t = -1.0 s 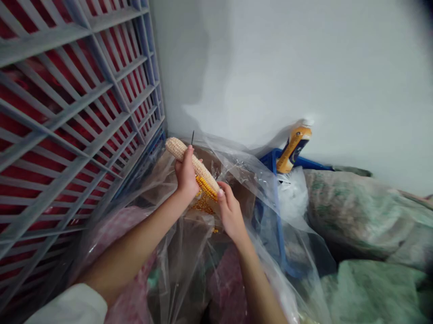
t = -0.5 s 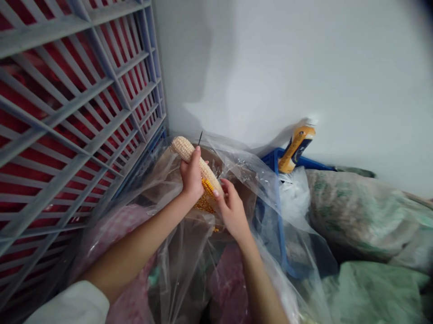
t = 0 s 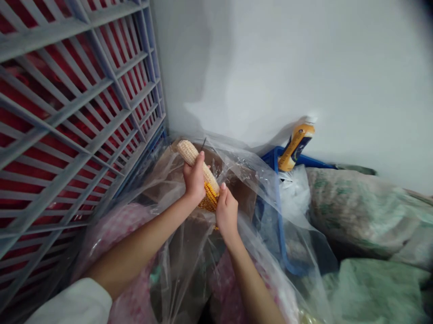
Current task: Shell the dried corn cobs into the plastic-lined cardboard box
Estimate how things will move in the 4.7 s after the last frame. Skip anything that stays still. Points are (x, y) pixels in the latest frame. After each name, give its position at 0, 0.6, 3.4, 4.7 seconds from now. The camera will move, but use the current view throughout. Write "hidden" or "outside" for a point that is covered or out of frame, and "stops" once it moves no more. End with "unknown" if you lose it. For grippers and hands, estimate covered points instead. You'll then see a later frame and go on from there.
partly shelled corn cob: (200, 171) (200, 171) (207, 175) (206, 177)
thin metal screwdriver tool: (203, 147) (203, 149) (210, 141) (209, 142)

